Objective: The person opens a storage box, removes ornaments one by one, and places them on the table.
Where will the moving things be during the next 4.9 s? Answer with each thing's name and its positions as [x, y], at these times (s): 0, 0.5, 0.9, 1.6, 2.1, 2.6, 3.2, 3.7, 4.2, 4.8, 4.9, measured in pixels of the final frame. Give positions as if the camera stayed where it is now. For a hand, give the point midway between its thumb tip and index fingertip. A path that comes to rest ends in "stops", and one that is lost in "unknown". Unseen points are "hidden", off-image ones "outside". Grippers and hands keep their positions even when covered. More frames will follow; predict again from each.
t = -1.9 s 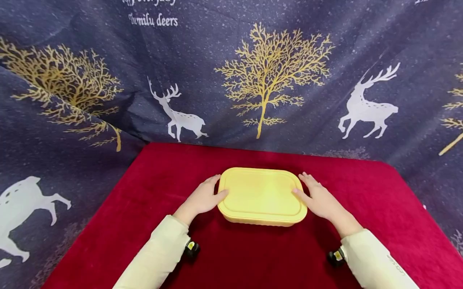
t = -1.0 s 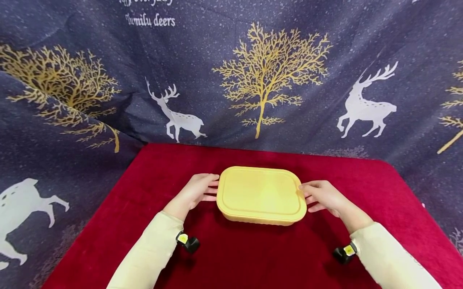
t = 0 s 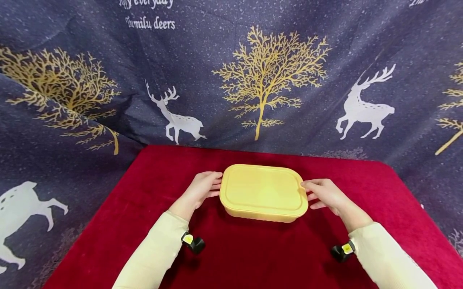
yellow plastic box lid: [263, 189] [262, 189] [258, 188] [245, 188] [234, 189] [226, 189] [210, 190] [194, 191] [184, 190] [176, 192] [176, 193]
left hand: [221, 174] [221, 175] [215, 176] [203, 177] [193, 179] [186, 181] [174, 184] [161, 183] [151, 184] [144, 185] [144, 186]
right hand: [301, 185] [301, 182] [298, 181] [287, 181] [278, 180] [268, 180] [248, 181] [231, 184] [212, 188] [193, 198] [192, 201]

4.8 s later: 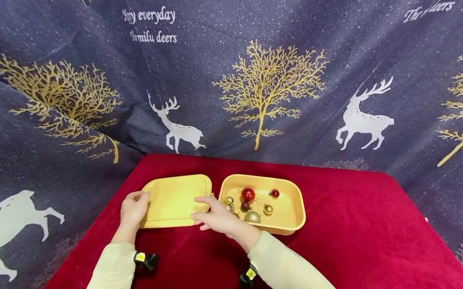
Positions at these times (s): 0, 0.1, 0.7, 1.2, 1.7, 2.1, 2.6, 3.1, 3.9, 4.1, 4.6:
left hand: [143, 194] [142, 194] [147, 198] [173, 191] [207, 189] [220, 191] [221, 194] stops
right hand: [192, 208] [190, 210] [187, 217] [199, 213] [239, 201] [254, 204] [255, 208] [251, 212] [251, 218] stops

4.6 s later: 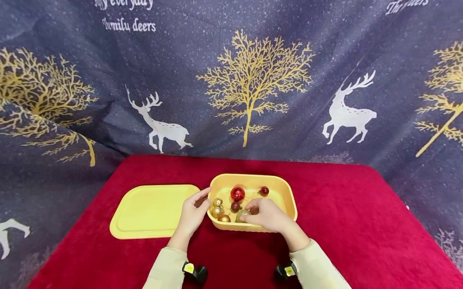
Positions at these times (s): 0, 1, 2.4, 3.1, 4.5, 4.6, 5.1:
large glittery gold ball ornament: [243, 216] [255, 202] [279, 186] [299, 191] [310, 199] [309, 201] [309, 203]
right hand: [242, 217] [255, 199] [279, 185] [298, 189] [309, 197] stops

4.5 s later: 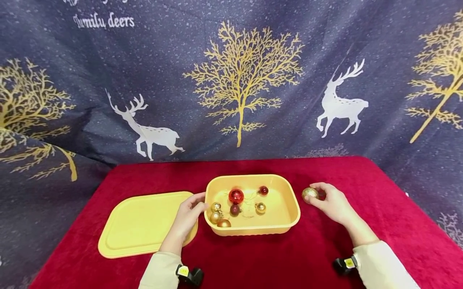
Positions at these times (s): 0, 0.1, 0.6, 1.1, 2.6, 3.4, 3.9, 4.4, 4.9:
right hand: [308, 193] [308, 195] [307, 197] [303, 194] [265, 204] [249, 212] [249, 210] [257, 209] [259, 208]

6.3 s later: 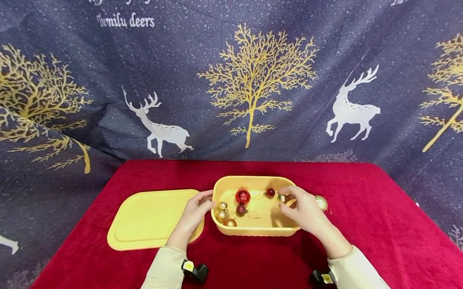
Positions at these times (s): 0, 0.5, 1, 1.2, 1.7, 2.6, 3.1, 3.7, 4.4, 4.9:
small shiny gold ball ornament: [282, 198] [287, 198] [297, 193] [302, 190] [315, 190] [319, 197] [319, 200] hidden hidden [316, 200]
right hand: [279, 200] [285, 201] [295, 194] [300, 192] [313, 190] [316, 198] [315, 202] [314, 197] [292, 189] [274, 195]

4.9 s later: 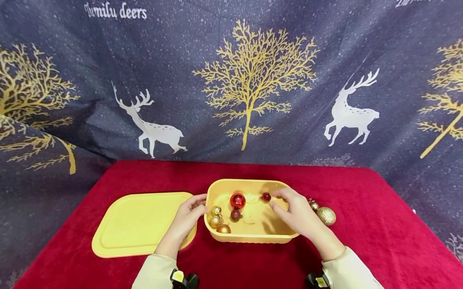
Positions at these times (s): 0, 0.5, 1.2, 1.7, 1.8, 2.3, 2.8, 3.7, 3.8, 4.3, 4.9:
small shiny red ball ornament: [266, 197] [266, 197] [265, 200] [266, 202] [265, 202] [268, 200] [279, 198] [301, 193] [304, 192] [316, 191] [323, 196]
right hand: [271, 200] [262, 202] [261, 203] [264, 205] [264, 205] [264, 201] [276, 199] [299, 195] [301, 195] [314, 192] [321, 198]

